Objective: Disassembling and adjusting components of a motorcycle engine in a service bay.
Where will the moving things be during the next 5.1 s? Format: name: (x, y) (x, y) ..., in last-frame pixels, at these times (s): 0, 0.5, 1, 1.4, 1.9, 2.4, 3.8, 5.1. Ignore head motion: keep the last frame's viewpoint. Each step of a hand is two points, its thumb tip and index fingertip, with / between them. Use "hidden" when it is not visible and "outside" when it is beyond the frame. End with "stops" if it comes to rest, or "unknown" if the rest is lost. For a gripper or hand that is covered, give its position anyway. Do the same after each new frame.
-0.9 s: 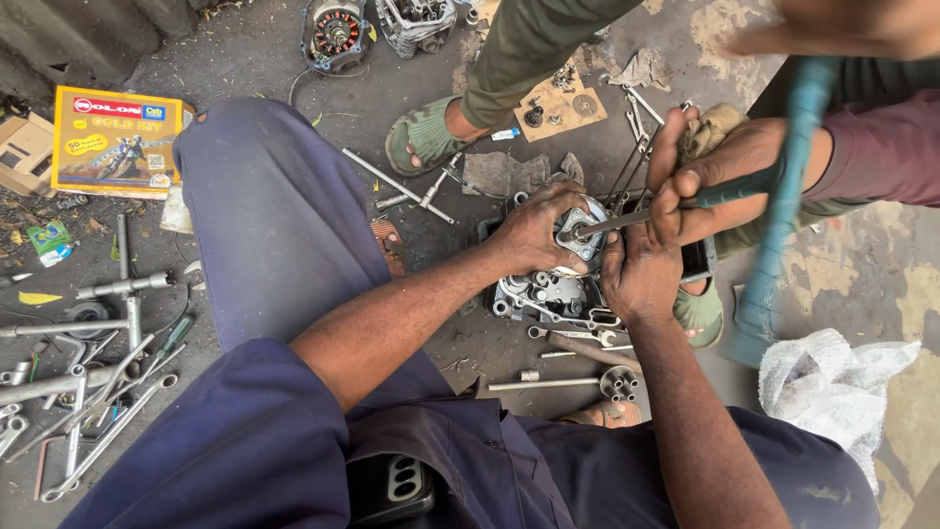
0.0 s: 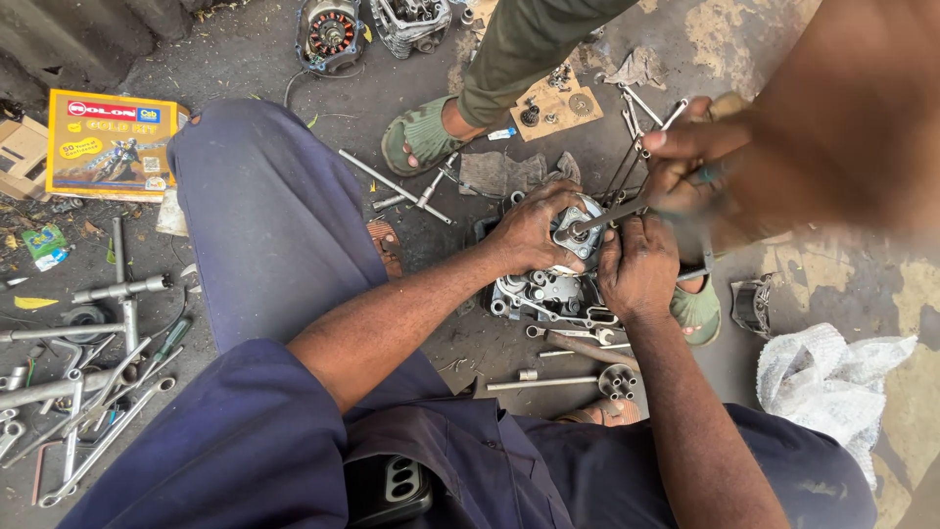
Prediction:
left hand: (579, 274)/(583, 210) (575, 275)/(585, 206) (549, 280)/(583, 183) (549, 279)/(582, 183) (548, 283)/(579, 187) (550, 282)/(579, 188) (558, 284)/(587, 193) (568, 282)/(589, 193)
right hand: (611, 235)/(621, 223) (609, 236)/(617, 227) (612, 234)/(624, 206) (612, 235)/(623, 216) (607, 239)/(622, 216) (605, 235)/(607, 214) (607, 239)/(599, 215) (637, 232)/(638, 223)

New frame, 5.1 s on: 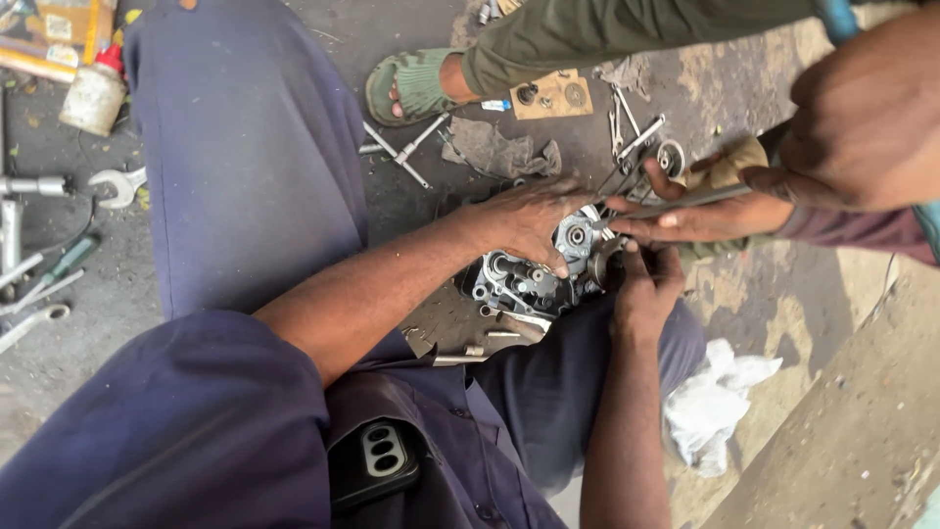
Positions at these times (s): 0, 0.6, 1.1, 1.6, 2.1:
left hand: (556, 276)/(598, 193) (580, 266)/(600, 190) stops
right hand: (632, 243)/(635, 235) (644, 231)/(635, 227) (646, 235)/(646, 218) (647, 230)/(636, 226) (641, 233)/(631, 234)

